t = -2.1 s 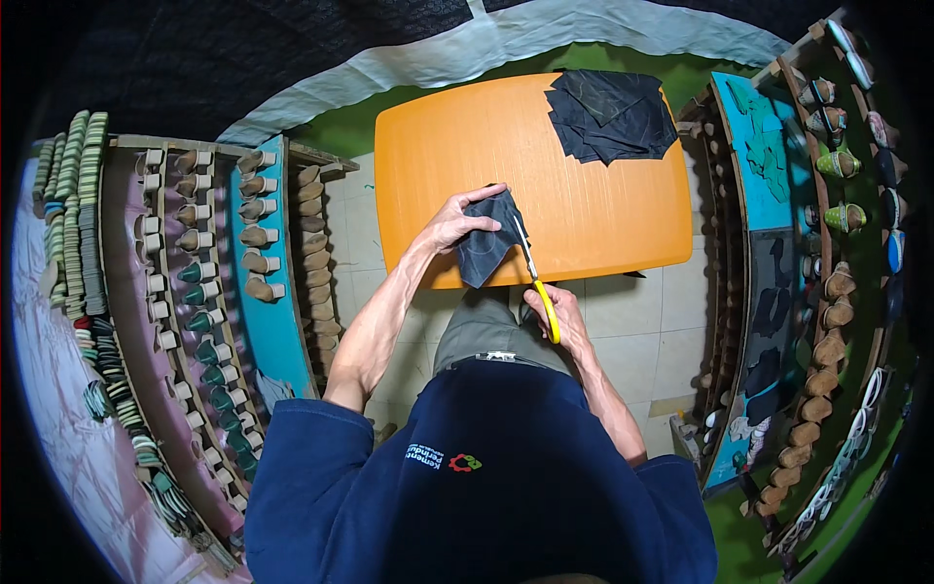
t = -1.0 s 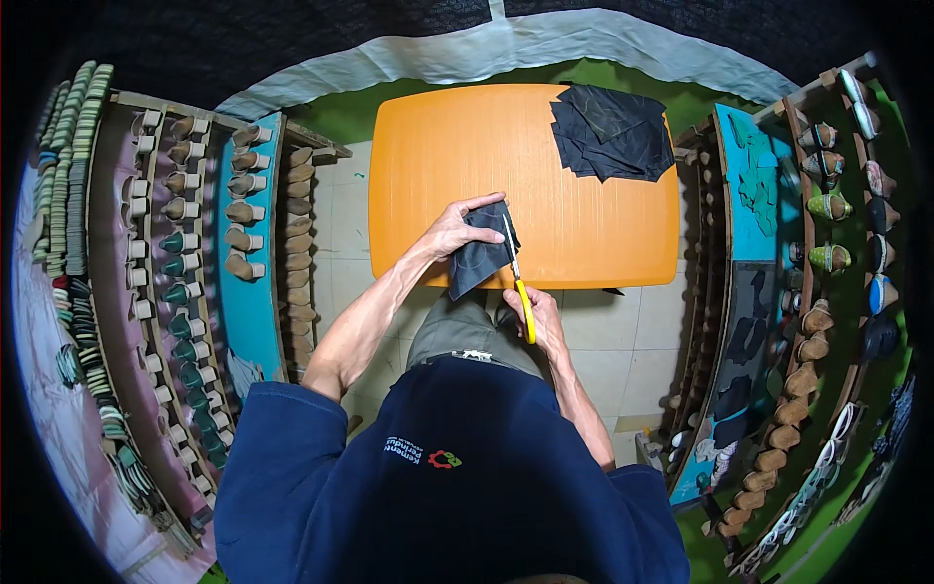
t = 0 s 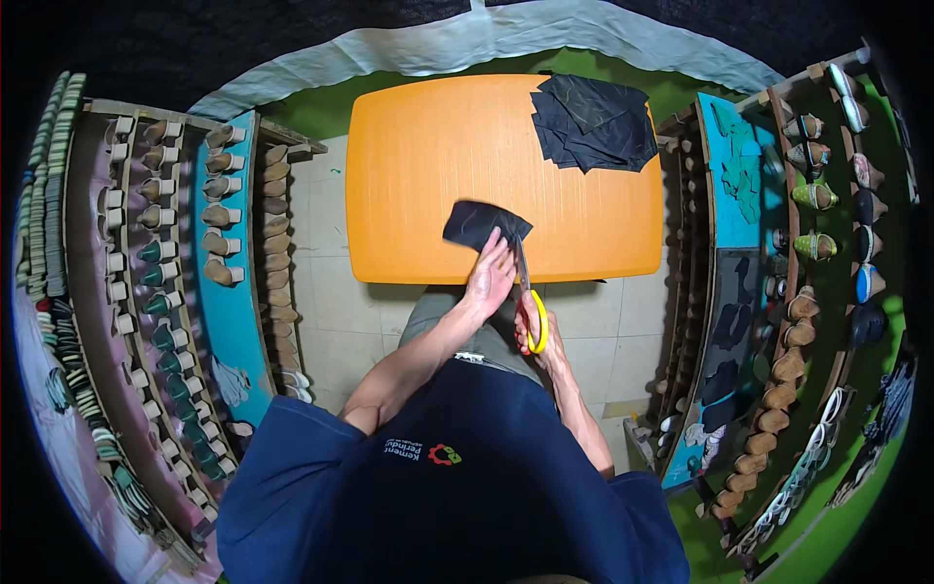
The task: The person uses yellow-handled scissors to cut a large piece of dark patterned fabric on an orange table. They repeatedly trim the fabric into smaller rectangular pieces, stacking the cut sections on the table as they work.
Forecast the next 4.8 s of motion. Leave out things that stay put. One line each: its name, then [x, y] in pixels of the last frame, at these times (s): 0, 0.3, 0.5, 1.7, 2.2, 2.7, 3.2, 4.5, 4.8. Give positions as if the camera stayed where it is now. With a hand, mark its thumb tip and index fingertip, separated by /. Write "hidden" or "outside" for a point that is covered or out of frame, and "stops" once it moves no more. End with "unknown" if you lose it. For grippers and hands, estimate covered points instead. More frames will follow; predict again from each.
yellow-handled scissors: [527, 292] [522, 285] [522, 283] [510, 252] [510, 252] [513, 250] [513, 243] stops
dark fabric piece: [486, 228] [489, 210] [487, 208] [470, 176] [469, 178] [469, 179] [472, 180] [464, 173] [453, 168]
left hand: [501, 244]/[500, 228] [498, 225]/[490, 210] [478, 222]/[470, 203] [483, 214]/[466, 165] [484, 215]/[467, 166] [484, 213]/[465, 165] [489, 211]/[467, 167] [479, 210]/[461, 159] [471, 212]/[458, 159]
right hand: [525, 292]/[520, 322] [512, 290]/[522, 320] [506, 291]/[531, 318] [505, 259]/[492, 271] [505, 259]/[494, 273] [504, 257]/[498, 268] [508, 249]/[498, 270] [506, 241]/[505, 269] [502, 246]/[511, 275]

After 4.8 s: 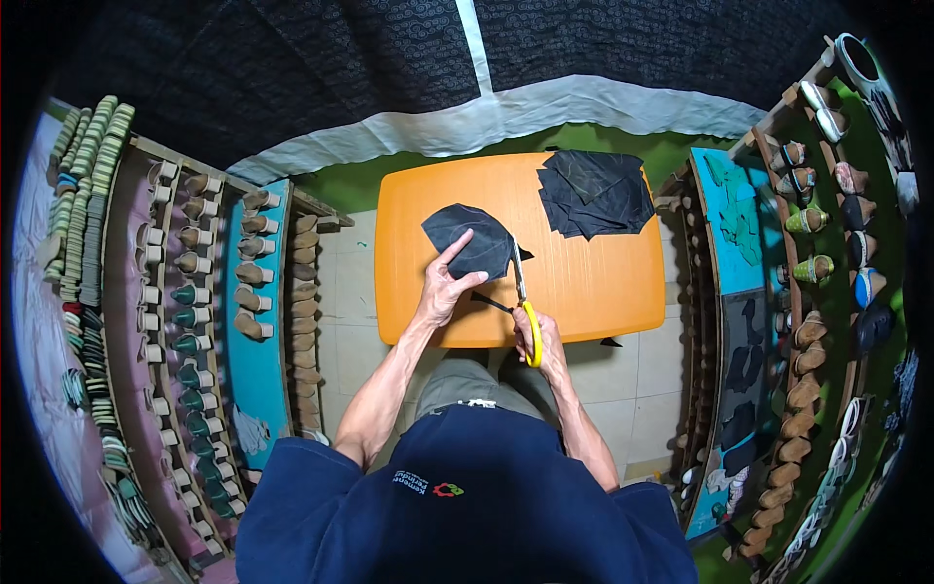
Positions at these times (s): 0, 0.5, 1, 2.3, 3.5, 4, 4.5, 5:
yellow-handled scissors: [522, 301] [575, 284] [563, 292] [506, 320] [504, 325] stops
dark fabric piece: [470, 241] [515, 284] [492, 248] [484, 233] [476, 260] [484, 274] [484, 271] [488, 277]
left hand: [486, 279]/[474, 233] [493, 292]/[501, 258] [493, 277]/[496, 246] [479, 275]/[492, 230] [469, 271]/[479, 242] [468, 296]/[493, 259] stops
right hand: [514, 308]/[522, 334] [528, 291]/[549, 287] [538, 302]/[543, 312] [487, 339]/[507, 348] [490, 346]/[517, 359] [491, 348]/[505, 363] [498, 345]/[509, 358] [503, 339]/[511, 362]

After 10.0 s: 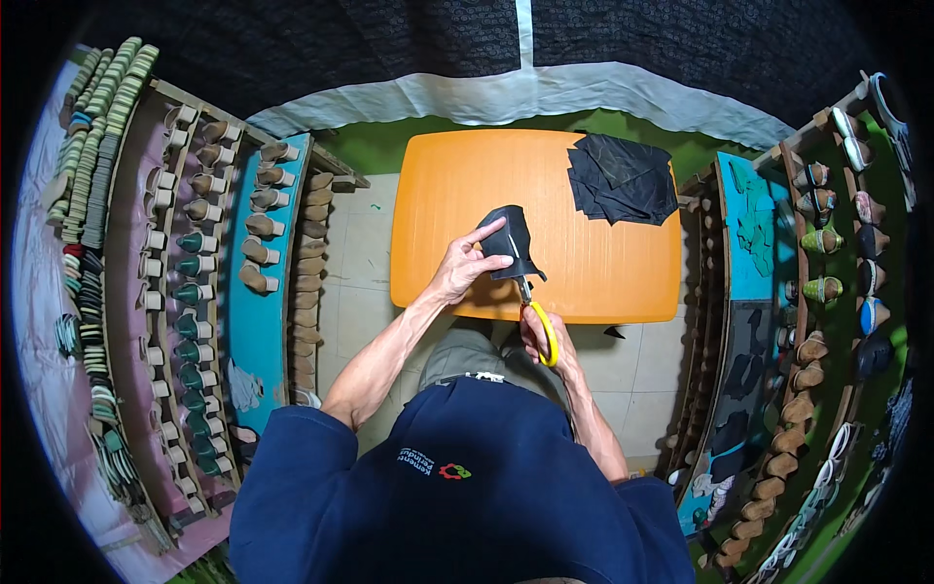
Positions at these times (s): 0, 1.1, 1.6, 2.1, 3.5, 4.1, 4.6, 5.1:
yellow-handled scissors: [527, 298] [524, 299] [529, 298] [531, 296] [542, 291] [533, 282] stops
dark fabric piece: [508, 242] [510, 254] [512, 265] [512, 270] [509, 205] stops
left hand: [508, 264]/[504, 223] [508, 266]/[501, 227] [517, 278]/[513, 239] [513, 282]/[511, 246] [523, 229]/[505, 199] [525, 238]/[503, 202] stops
right hand: [526, 306]/[529, 334] [515, 310]/[523, 334] [518, 306]/[521, 329] [519, 303]/[525, 326] [529, 299]/[528, 314] [522, 283]/[515, 301] [524, 282]/[519, 302] [528, 281]/[525, 306]

